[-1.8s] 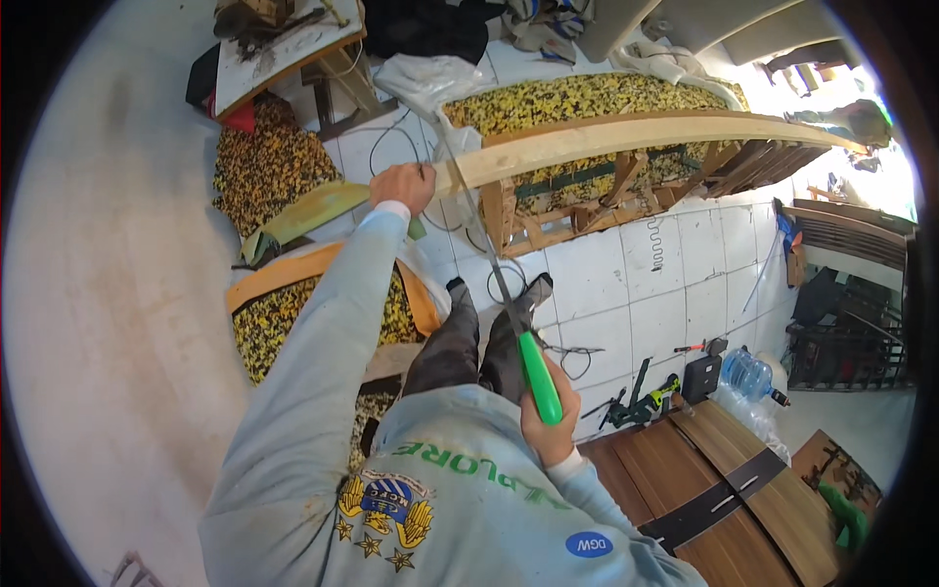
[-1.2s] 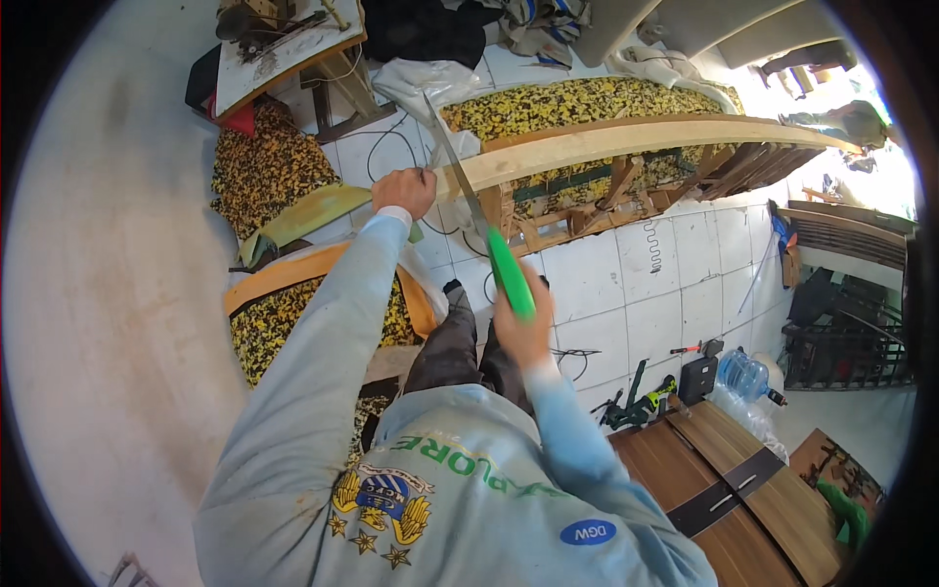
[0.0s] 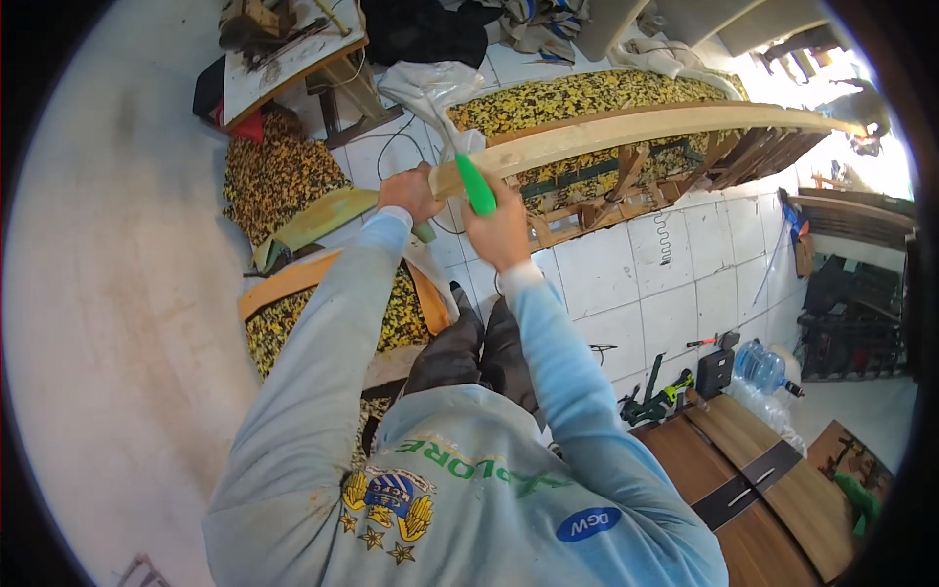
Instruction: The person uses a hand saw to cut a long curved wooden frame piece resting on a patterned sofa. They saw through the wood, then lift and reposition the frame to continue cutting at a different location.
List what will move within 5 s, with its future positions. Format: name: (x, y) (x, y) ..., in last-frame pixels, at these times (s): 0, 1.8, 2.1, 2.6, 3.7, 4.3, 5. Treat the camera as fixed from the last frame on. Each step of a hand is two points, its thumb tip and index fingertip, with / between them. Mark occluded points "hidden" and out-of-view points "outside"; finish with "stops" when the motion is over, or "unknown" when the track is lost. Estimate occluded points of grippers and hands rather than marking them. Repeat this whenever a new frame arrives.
hand saw with green handle: (459, 154) (470, 180) (501, 286) (501, 278) (481, 229) (478, 229) (497, 269)
long pale wooden beam: (609, 132) (605, 133) (590, 128) (592, 127) (595, 124) (562, 132) (583, 122)
right hand: (471, 209)/(472, 176) (493, 282)/(495, 238) (518, 348)/(521, 304) (526, 355)/(527, 312) (506, 301)/(509, 257) (472, 285)/(495, 242) (523, 351)/(524, 299)

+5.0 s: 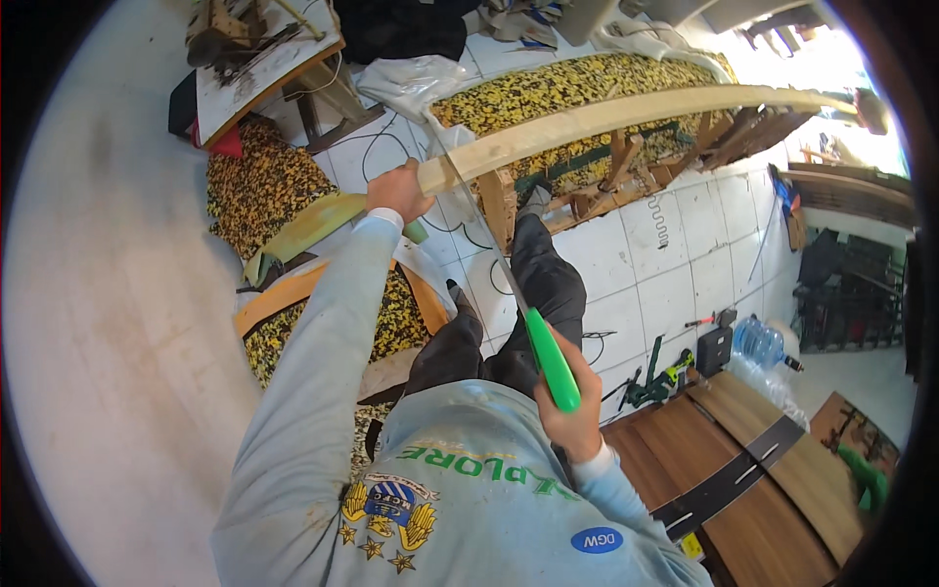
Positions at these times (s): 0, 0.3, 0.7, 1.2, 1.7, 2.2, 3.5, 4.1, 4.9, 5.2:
hand saw with green handle: (512, 283) (464, 157) (479, 204) (473, 185) (467, 172) (469, 181) (502, 268) (495, 268) (440, 134) (487, 239)
right hand: (539, 365)/(540, 315) (486, 238)/(491, 198) (509, 273)/(508, 230) (498, 254)/(498, 212) (495, 242)/(495, 202) (490, 254)/(494, 213) (533, 347)/(532, 305) (522, 343)/(522, 297) (453, 180)/(463, 148) (516, 323)/(518, 279)

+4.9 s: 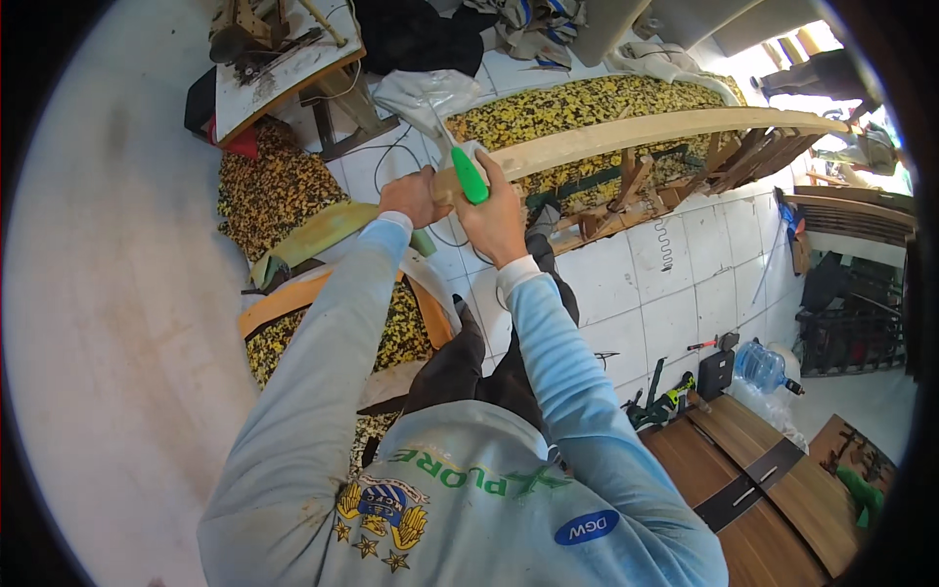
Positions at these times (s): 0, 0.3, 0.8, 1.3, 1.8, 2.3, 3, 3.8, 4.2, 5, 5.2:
hand saw with green handle: (455, 148) (498, 254) (484, 213) (477, 186) (475, 184) (472, 181) (513, 299) (470, 166) (479, 193) (517, 304) (476, 189)
long pale wooden beam: (609, 136) (601, 136) (604, 138) (605, 139) (603, 140) (599, 140) (590, 137) (608, 140) stops
right hand: (467, 195)/(477, 163) (524, 338)/(527, 295) (502, 294)/(507, 253) (495, 268)/(501, 229) (493, 263)/(500, 227) (491, 264)/(495, 229) (535, 369)/(533, 333) (486, 243)/(492, 213) (496, 274)/(502, 237) (537, 382)/(534, 344) (495, 264)/(500, 228)

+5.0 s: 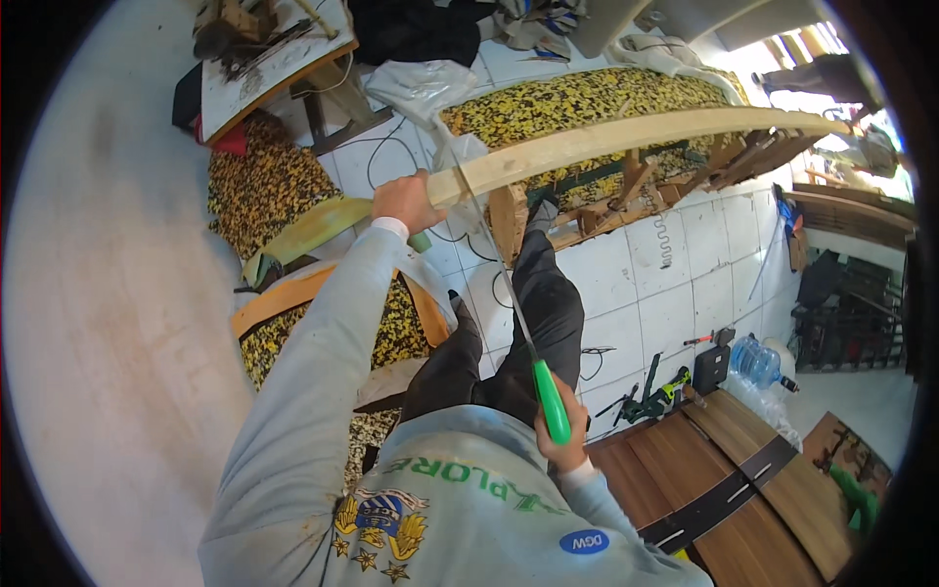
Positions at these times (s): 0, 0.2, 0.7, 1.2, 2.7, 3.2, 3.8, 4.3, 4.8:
hand saw with green handle: (518, 311) (478, 190) (483, 201) (483, 204) (498, 248) (499, 255) (494, 247) (499, 321) (489, 212)
long pale wooden beam: (605, 136) (609, 140) (608, 139) (610, 138) (602, 142) (599, 141) (607, 140) (609, 130) (632, 156)
left hand: (440, 212)/(422, 186) (446, 208)/(428, 180) (445, 208)/(428, 183) (446, 206)/(427, 180) (444, 212)/(426, 186) (444, 210)/(425, 184) (445, 210)/(427, 184) (440, 196)/(422, 172) (456, 226)/(432, 198)
right hand: (537, 391)/(535, 353) (496, 270)/(502, 233) (502, 281)/(506, 243) (500, 281)/(506, 243) (514, 324)/(517, 289) (513, 323)/(516, 292) (506, 323)/(513, 281) (526, 406)/(522, 356) (502, 278)/(510, 245)

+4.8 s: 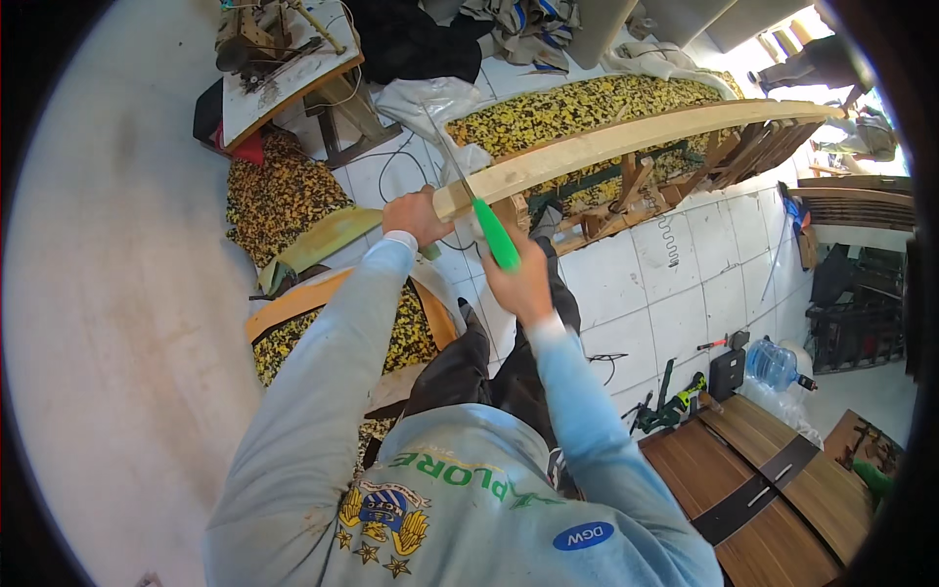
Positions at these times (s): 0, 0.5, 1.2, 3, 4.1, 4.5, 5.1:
hand saw with green handle: (472, 197) (475, 209) (458, 166) (506, 284) (484, 233) (509, 292) (495, 251)
long pale wooden beam: (610, 141) (593, 137) (601, 138) (584, 127) (586, 132) (587, 131) (580, 132)
right hand: (489, 257)/(495, 226) (500, 278)/(502, 243) (478, 239)/(486, 212) (526, 349)/(528, 307) (497, 294)/(503, 255) (524, 363)/(528, 316) (512, 315)/(511, 274)

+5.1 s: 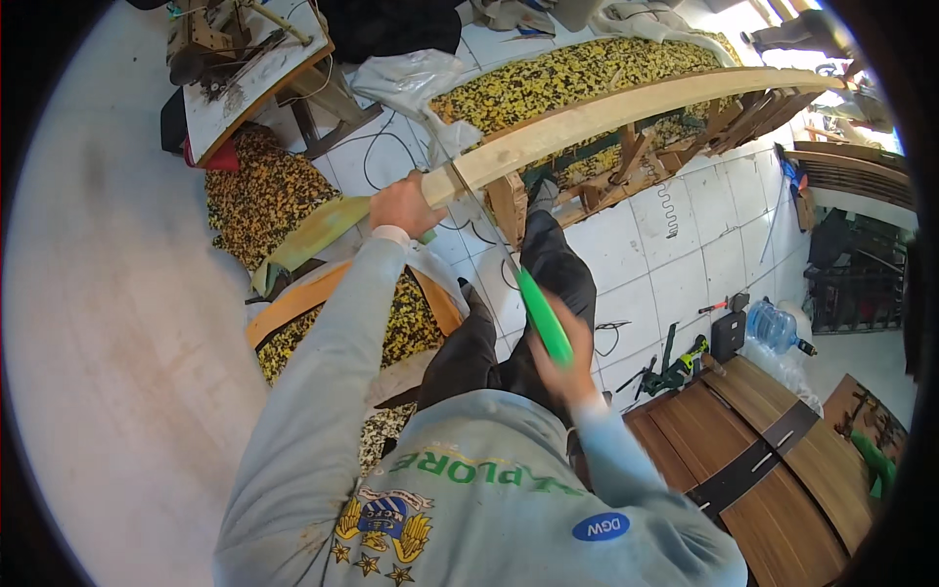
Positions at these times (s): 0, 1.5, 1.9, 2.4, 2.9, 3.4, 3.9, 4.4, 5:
hand saw with green handle: (509, 257) (514, 266) (523, 294) (497, 234) (500, 243) (516, 277) (518, 279) (523, 293) (509, 250)
long pale wooden beam: (591, 116) (591, 115) (588, 112) (620, 132) (596, 114) (599, 111) (595, 110) (591, 114) (588, 113)
left hand: (443, 209)/(419, 186) (442, 206)/(421, 185) (438, 206)/(417, 183) (457, 228)/(435, 201) (443, 202)/(421, 178) stops
right hand: (530, 324)/(527, 282) (539, 337)/(537, 296) (548, 358)/(543, 323) (522, 307)/(526, 267) (534, 312)/(531, 278) (548, 350)/(543, 305) (549, 358)/(546, 313) (553, 371)/(549, 330) (524, 316)/(529, 276)

